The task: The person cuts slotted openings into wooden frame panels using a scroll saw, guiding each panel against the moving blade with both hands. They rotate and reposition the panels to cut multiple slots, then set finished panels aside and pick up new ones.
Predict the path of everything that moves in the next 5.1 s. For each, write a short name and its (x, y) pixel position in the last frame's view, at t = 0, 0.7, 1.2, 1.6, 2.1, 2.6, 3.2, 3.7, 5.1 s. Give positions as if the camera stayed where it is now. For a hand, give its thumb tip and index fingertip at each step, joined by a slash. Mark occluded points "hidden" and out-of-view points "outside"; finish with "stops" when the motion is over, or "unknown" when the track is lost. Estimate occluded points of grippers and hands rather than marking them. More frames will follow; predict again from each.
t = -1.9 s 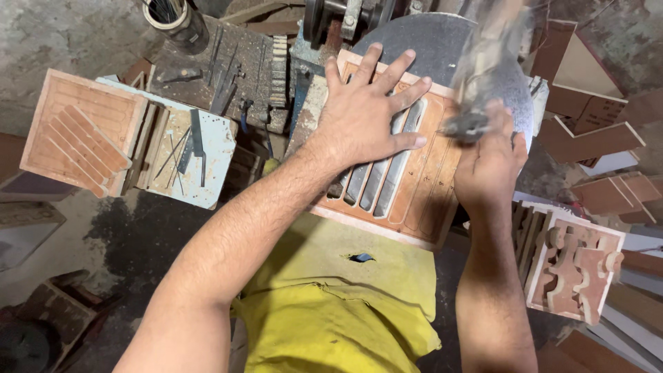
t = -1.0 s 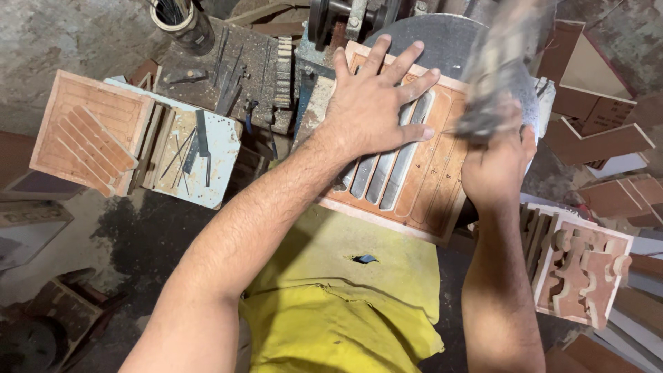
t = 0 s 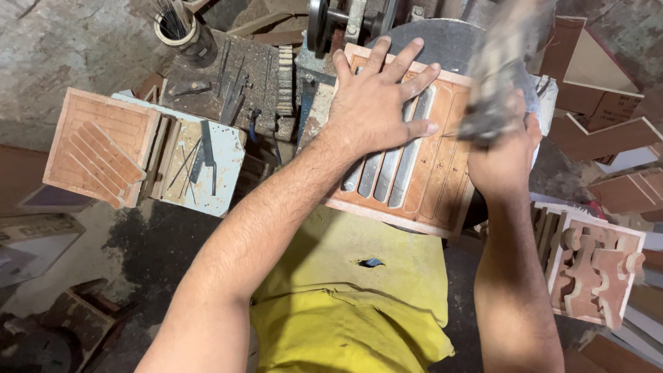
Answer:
left hand: (432, 130)/(432, 68) (430, 133)/(430, 71) (428, 136)/(430, 73) (429, 136)/(430, 74) (425, 141)/(430, 79) (424, 142)/(429, 80) (424, 144)/(434, 81) (424, 143)/(431, 79) (428, 140)/(433, 75)
right hand: (476, 136)/(479, 103) (475, 135)/(485, 107) (470, 139)/(463, 129) (473, 142)/(486, 108) (466, 144)/(501, 108) (468, 145)/(487, 114) (463, 157)/(496, 115) (469, 136)/(498, 102) (473, 141)/(489, 110)

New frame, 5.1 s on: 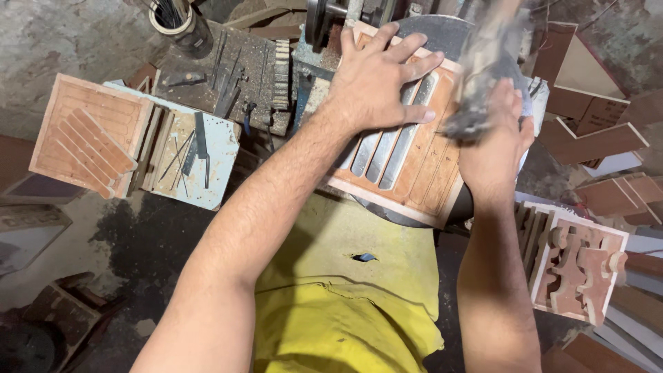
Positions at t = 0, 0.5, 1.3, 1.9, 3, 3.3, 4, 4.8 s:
narrow wooden offcut strip: hidden (423, 138) (418, 138) (414, 141) (412, 142) (301, 96) (75, 91) (108, 105)
left hand: (429, 120)/(434, 56) (426, 120)/(430, 60) (423, 122)/(428, 62) (415, 120)/(412, 42) (409, 196)/(385, 171) (302, 144)/(287, 146) (104, 94)/(93, 114) (374, 86)/(378, 45)
right hand: (471, 124)/(487, 92) (536, 111)/(554, 96) (502, 112)/(507, 107) (452, 195)/(421, 201) (464, 198)/(436, 198) (462, 194)/(441, 193) (451, 177)/(434, 170) (441, 109)/(444, 90)

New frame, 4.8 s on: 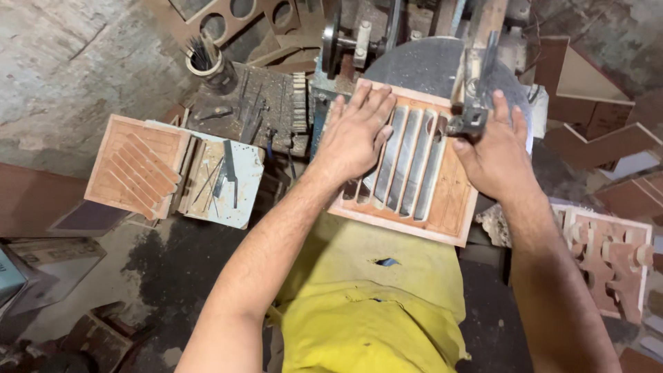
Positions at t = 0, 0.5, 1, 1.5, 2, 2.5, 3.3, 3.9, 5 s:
slotted wooden frame panel: (408, 163) (421, 166) (415, 165) (411, 162) (410, 161) (410, 162) (411, 165) (414, 142) (409, 135)
scroll saw upper arm with blade clamp: (479, 68) (479, 68) (491, 55) (492, 67) (491, 71) (490, 69) (495, 58) stops
left hand: (393, 129)/(393, 94) (399, 130)/(396, 97) (452, 144)/(446, 131) (450, 143)/(443, 132) (449, 139)/(440, 131) (447, 147)/(438, 140) (350, 191)/(339, 178) (343, 180)/(352, 179) (341, 170)/(348, 164)
right hand: (456, 145)/(458, 127) (464, 257)/(454, 222) (508, 46)/(488, 62) (481, 110)/(530, 87) (466, 93)/(494, 87) (463, 93)/(489, 91) (547, 121)/(538, 128) (489, 145)/(466, 135) (472, 150)/(441, 133)

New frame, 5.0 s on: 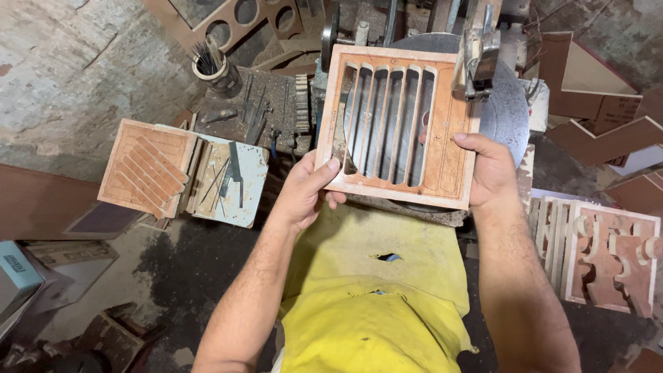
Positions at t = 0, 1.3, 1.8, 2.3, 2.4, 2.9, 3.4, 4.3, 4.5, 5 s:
slotted wooden frame panel: (400, 126) (393, 135) (387, 134) (387, 134) (388, 134) (393, 130) (394, 131) (395, 125) stops
left hand: (334, 161)/(343, 156) (335, 157)/(315, 135) (442, 136)/(443, 103) (444, 137)/(444, 100) (443, 137)/(442, 107) (451, 131)/(443, 118) (430, 144)/(435, 107) (423, 124)/(438, 94) (422, 123)/(439, 96) (429, 122)/(441, 95)
right hand: (461, 139)/(432, 125) (481, 120)/(493, 105) (479, 75)/(491, 73) (484, 84)/(513, 58) (451, 54)/(498, 25) (455, 72)/(489, 34) (436, 145)/(484, 121) (571, 11)/outside (545, 110)/(558, 101) (478, 165)/(517, 133)

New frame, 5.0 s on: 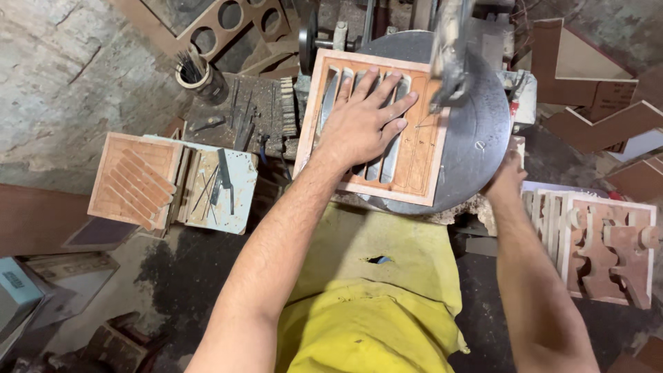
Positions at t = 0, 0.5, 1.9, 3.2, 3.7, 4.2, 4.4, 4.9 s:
slotted wooden frame panel: (373, 126) (371, 123) (375, 115) (372, 117) (372, 118) (374, 118) (375, 116) (377, 113)
left hand: (404, 124)/(415, 95) (405, 124)/(417, 95) (411, 121)/(424, 92) (409, 118)/(415, 87) (408, 119)/(413, 87) (408, 119)/(413, 87) (409, 119)/(414, 87) (414, 116)/(420, 83)
right hand: (461, 162)/(499, 128) (403, 196)/(433, 149) (397, 199)/(438, 149) (409, 201)/(439, 142) (409, 199)/(439, 141) (409, 197)/(440, 140) (410, 198)/(441, 140) (414, 197)/(446, 139)

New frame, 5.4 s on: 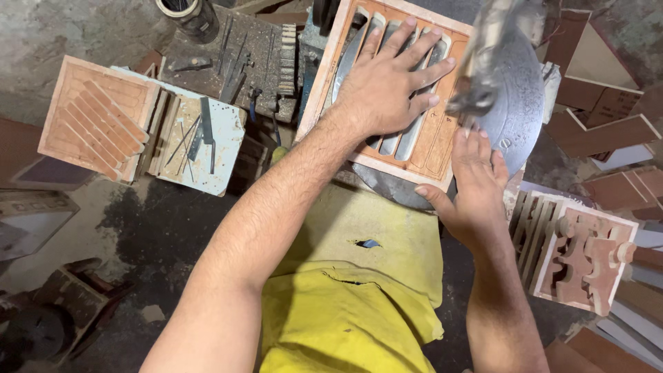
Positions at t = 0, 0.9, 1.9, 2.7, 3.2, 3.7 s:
slotted wooden frame panel: (391, 91) (396, 85) (405, 78) (406, 72) stops
left hand: (436, 100)/(450, 63) (441, 96)/(455, 57) (447, 85)/(461, 47) (450, 81)/(464, 41) (448, 78)/(462, 39) (447, 77)/(460, 38)
right hand: (417, 190)/(465, 133) (422, 184)/(468, 128) (427, 176)/(473, 120) (428, 170)/(472, 112) (428, 166)/(472, 114) (428, 167)/(460, 124)

